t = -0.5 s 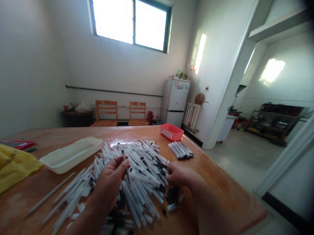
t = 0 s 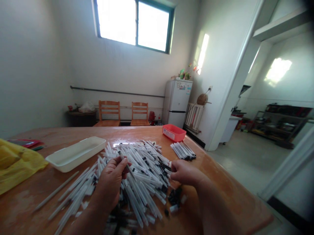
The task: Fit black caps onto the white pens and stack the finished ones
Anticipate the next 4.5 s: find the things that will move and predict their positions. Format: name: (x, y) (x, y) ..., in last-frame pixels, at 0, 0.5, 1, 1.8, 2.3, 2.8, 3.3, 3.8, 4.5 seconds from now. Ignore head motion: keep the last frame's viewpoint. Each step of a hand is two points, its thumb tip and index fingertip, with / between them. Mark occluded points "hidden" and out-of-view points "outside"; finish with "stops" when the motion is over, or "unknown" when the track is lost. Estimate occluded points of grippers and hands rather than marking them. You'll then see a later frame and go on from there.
white pen with black tip: (127, 166) (127, 162) (131, 164) (133, 164) (132, 164) (134, 165) (132, 162) (139, 162) hidden
left hand: (129, 159)/(127, 159) (128, 157)/(125, 159) (130, 158)/(128, 161) (133, 160)/(130, 162) (132, 162)/(129, 163) (132, 164)/(130, 165) (131, 159)/(130, 160) (141, 168)/(144, 160) (143, 168)/(142, 154)
right hand: (174, 178)/(174, 176) (152, 176)/(153, 174) (150, 174)/(150, 174) (149, 170)/(151, 171) (149, 169)/(150, 171) (150, 168)/(150, 170) (151, 162)/(147, 163) (156, 161)/(153, 161) (165, 156)/(164, 158)

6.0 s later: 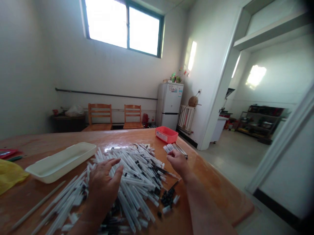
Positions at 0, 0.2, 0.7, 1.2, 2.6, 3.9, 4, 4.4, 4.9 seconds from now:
white pen barrel: hidden hidden (140, 185) (146, 173) (123, 167) (121, 163) (126, 167) (141, 175) (143, 177)
thin ink refill: hidden hidden hidden hidden hidden (156, 152) (157, 148) (159, 157) (158, 159)
left hand: (122, 166)/(120, 160) (118, 166)/(117, 161) (119, 168)/(119, 164) (127, 170)/(127, 167) (121, 163)/(125, 164) (126, 166)/(127, 159) (130, 169)/(132, 162) (142, 181)/(148, 173) (144, 184)/(150, 177)
right hand: (169, 157)/(168, 158) (158, 171)/(157, 171) (152, 189)/(156, 185) (158, 174)/(163, 175) (163, 158)/(163, 162) (163, 158)/(160, 155) (166, 156)/(163, 152) (173, 147)/(169, 145) (170, 147)/(166, 145)

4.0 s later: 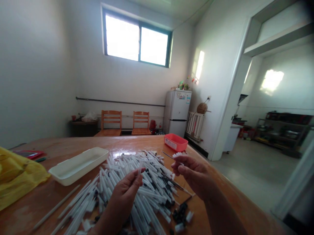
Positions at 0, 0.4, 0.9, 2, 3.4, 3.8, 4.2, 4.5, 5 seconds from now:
white pen barrel: (138, 175) (153, 185) (155, 187) (151, 182) (144, 178) (146, 178) (153, 187) (157, 190) (157, 190)
thin ink refill: (170, 157) (172, 167) (171, 168) (159, 173) hidden hidden hidden hidden hidden
left hand: (143, 177)/(144, 169) (155, 192)/(160, 183) (157, 194)/(163, 187) (152, 186)/(157, 182) (145, 180)/(150, 176) (148, 181)/(152, 177) (154, 193)/(159, 190) (156, 198)/(161, 193) (157, 197)/(162, 193)
right hand: (180, 166)/(176, 161) (186, 156)/(182, 154) (184, 157)/(179, 154) (165, 175)/(158, 169) (179, 203)/(176, 202) (173, 194)/(170, 191) (169, 178)/(169, 175) (168, 180)/(168, 177) (166, 183)/(166, 179)

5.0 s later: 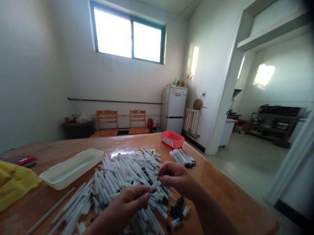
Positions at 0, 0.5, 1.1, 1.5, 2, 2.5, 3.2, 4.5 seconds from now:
left hand: (152, 195)/(157, 191) (151, 196)/(157, 194) (152, 195)/(156, 201) (149, 191)/(155, 191) (149, 193)/(155, 199) (150, 194)/(154, 199) (150, 193)/(154, 197) (150, 191)/(152, 197)
right hand: (160, 181)/(161, 177) (158, 183)/(158, 180) (156, 180)/(160, 183) (157, 175)/(154, 176) (155, 175)/(158, 182) (153, 175)/(162, 183) (157, 171)/(163, 183) (157, 171)/(161, 184)

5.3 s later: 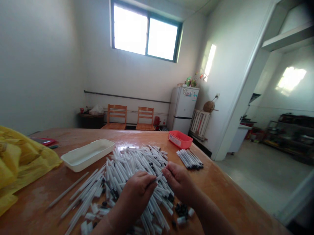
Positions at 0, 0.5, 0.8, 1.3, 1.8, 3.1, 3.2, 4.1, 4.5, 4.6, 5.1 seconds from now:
white pen barrel: (158, 178) (148, 176) (146, 173) (141, 168) stops
left hand: (157, 183)/(159, 188) (153, 173)/(154, 172) (148, 170)/(149, 170) (140, 164)/(138, 165) (138, 162)/(139, 161) (138, 162)/(137, 162) stops
right hand: (164, 171)/(168, 179) (159, 174)/(159, 182) (152, 186)/(154, 191) (155, 187)/(157, 189) (154, 183)/(156, 187) (179, 201)/(175, 198) (178, 202)/(175, 199) (186, 188)/(183, 187) (182, 187)/(180, 186) (181, 189)/(180, 189) (181, 188)/(181, 185)

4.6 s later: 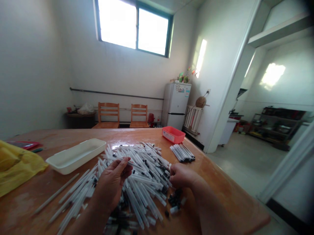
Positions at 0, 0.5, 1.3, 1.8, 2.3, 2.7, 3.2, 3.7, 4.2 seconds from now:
left hand: (130, 160)/(129, 160) (130, 160)/(129, 160) (129, 160)/(129, 160) (128, 160)/(128, 160) (127, 160)/(127, 161) (131, 161)/(130, 162) (135, 162)/(133, 164) (136, 164)/(134, 165) (136, 164)/(134, 166)
right hand: (174, 182)/(173, 182) (174, 181)/(174, 178) (156, 177)/(155, 172) (156, 166)/(158, 165) (151, 172)/(153, 169) (150, 173)/(152, 170) (152, 168)/(154, 167) stops

